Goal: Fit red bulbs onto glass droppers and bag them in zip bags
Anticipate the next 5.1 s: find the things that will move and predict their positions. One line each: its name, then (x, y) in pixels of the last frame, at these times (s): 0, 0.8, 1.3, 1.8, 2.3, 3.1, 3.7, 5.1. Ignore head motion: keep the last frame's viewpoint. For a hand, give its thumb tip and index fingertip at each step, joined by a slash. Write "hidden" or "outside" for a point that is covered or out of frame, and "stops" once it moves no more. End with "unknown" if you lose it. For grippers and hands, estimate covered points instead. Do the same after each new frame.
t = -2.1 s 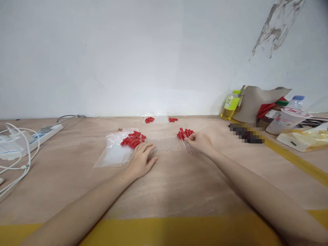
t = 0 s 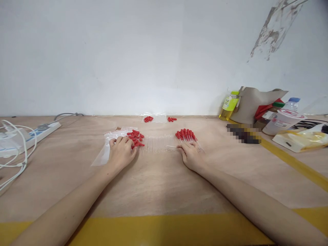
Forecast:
red rubber bulb: hidden (157, 152) (160, 159) (157, 161) (158, 160) (178, 136) (174, 135) (174, 135)
glass dropper tube: (173, 146) (167, 150) (167, 158) (166, 160) (166, 160) hidden hidden (177, 142)
left hand: (137, 147)/(133, 148) (157, 154)/(160, 151) (161, 160)/(163, 159) (162, 163)/(162, 162) (162, 162)/(162, 161) (143, 146)/(144, 144) (143, 145)/(143, 144) (158, 156)/(160, 154)
right hand: (182, 149)/(177, 148) (177, 153)/(169, 151) (174, 157)/(168, 156) (173, 159)/(170, 161) (170, 159)/(169, 163) (178, 139)/(180, 144) (174, 142)/(176, 145) (173, 158)/(169, 157)

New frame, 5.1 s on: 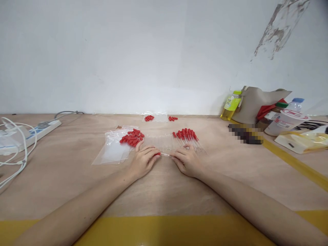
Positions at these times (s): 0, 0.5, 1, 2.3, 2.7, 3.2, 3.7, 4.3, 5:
red rubber bulb: (157, 154) (160, 158) (159, 159) (176, 132) (177, 134) hidden hidden hidden hidden
glass dropper tube: (167, 155) (166, 157) (166, 158) (179, 139) (178, 140) hidden hidden hidden hidden
red rubber bulb: hidden hidden hidden hidden hidden hidden hidden (155, 144) (160, 157)
glass dropper tube: hidden hidden hidden hidden hidden hidden hidden (179, 140) (169, 156)
left hand: (159, 155)/(161, 154) (161, 159)/(162, 160) (162, 161)/(161, 161) (155, 158)/(159, 155) (155, 158)/(159, 155) (147, 143)/(145, 144) (145, 133)/(139, 134) (153, 146)/(151, 146) (160, 158)/(162, 157)
right hand: (175, 158)/(170, 157) (178, 155)/(169, 155) (174, 158)/(170, 159) (180, 138)/(182, 144) (176, 138)/(181, 145) (175, 140)/(177, 142) (175, 141)/(176, 144) (185, 142)/(180, 140) (177, 156)/(174, 157)

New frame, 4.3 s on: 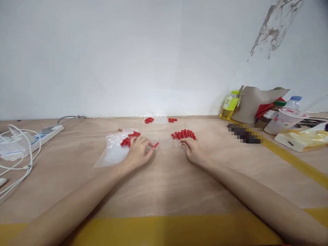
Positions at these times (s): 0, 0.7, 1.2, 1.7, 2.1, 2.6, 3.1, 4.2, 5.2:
red rubber bulb: (155, 146) (160, 158) (160, 158) (159, 163) (158, 166) (161, 162) (173, 136) stops
glass dropper tube: (178, 141) (169, 158) (167, 158) (167, 161) (167, 165) (168, 163) (177, 141) hidden (176, 143)
red rubber bulb: hidden hidden hidden hidden hidden hidden hidden (136, 134) (154, 152)
left hand: (153, 148)/(151, 148) (160, 159)/(161, 158) (160, 160)/(162, 161) (162, 164)/(162, 165) (163, 167)/(162, 168) (160, 163)/(163, 159) (157, 161)/(159, 159) (141, 134)/(140, 135) (156, 154)/(156, 150)
right hand: (184, 143)/(179, 142) (177, 158)/(174, 158) (175, 159)/(171, 159) (174, 161)/(170, 162) (172, 164)/(171, 168) (172, 163)/(174, 166) (180, 139)/(183, 145) (174, 143)/(176, 148) (178, 158)/(180, 157)

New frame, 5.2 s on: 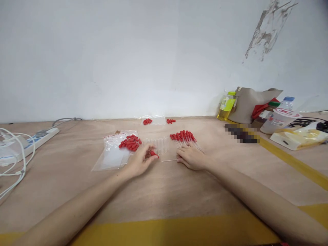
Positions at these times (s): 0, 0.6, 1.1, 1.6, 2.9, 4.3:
red rubber bulb: (153, 154) (157, 159) (157, 158) (157, 161) (156, 168) (174, 137)
glass dropper tube: (170, 161) (168, 159) (169, 155) (165, 161) (166, 166) (177, 144)
left hand: (155, 156)/(155, 152) (157, 160)/(160, 158) (156, 160)/(160, 159) (157, 162)/(160, 162) (163, 170)/(162, 169) (157, 163)/(158, 164)
right hand: (178, 160)/(180, 159) (173, 158)/(175, 158) (174, 155)/(176, 157) (171, 160)/(172, 162) (169, 164)/(172, 169) (175, 142)/(179, 149)

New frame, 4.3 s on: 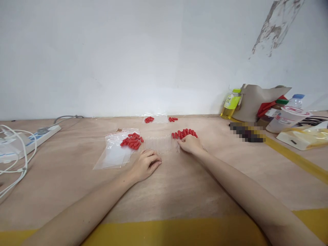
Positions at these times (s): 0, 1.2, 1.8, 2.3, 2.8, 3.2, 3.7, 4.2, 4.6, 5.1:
red rubber bulb: hidden hidden hidden (158, 155) (161, 155) (162, 160) (162, 162) (160, 167) (163, 165) (179, 129)
glass dropper tube: hidden hidden (182, 139) (171, 153) (170, 155) (169, 158) (170, 160) (169, 166) (169, 164) (183, 136)
left hand: (160, 162)/(161, 163) (143, 138)/(139, 140) (142, 135)/(136, 137) (158, 157)/(158, 153) (161, 157)/(163, 157) (163, 160)/(165, 162) (165, 163)/(165, 166) (166, 168)/(166, 168) (165, 166)/(166, 165) (160, 164)/(164, 163)
right hand: (178, 140)/(182, 147) (171, 140)/(173, 141) (185, 142)/(185, 143) (179, 154)/(177, 155) (177, 157)/(176, 158) (177, 157)/(176, 160) (176, 159)/(176, 162) (172, 162)/(174, 170) (174, 164)/(176, 168) (183, 135)/(185, 142)

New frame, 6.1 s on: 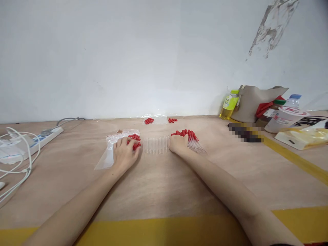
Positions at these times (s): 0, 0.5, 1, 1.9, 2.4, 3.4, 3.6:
red rubber bulb: (136, 146) (134, 145) (159, 159) (165, 159) (162, 157) (163, 162) (163, 163)
glass dropper tube: hidden (176, 143) (174, 153) (171, 158) (171, 157) (169, 162) (170, 162)
left hand: (140, 147)/(138, 145) (139, 145)/(136, 144) (160, 162)/(160, 156) (164, 160)/(166, 160) (160, 156)/(163, 159) (165, 164)/(165, 166) (166, 165)/(165, 166)
right hand: (172, 142)/(173, 144) (180, 145)/(178, 144) (180, 155)/(178, 156) (176, 159)/(174, 160) (177, 158)/(175, 159) (175, 160)/(174, 164) (174, 161)/(176, 166)

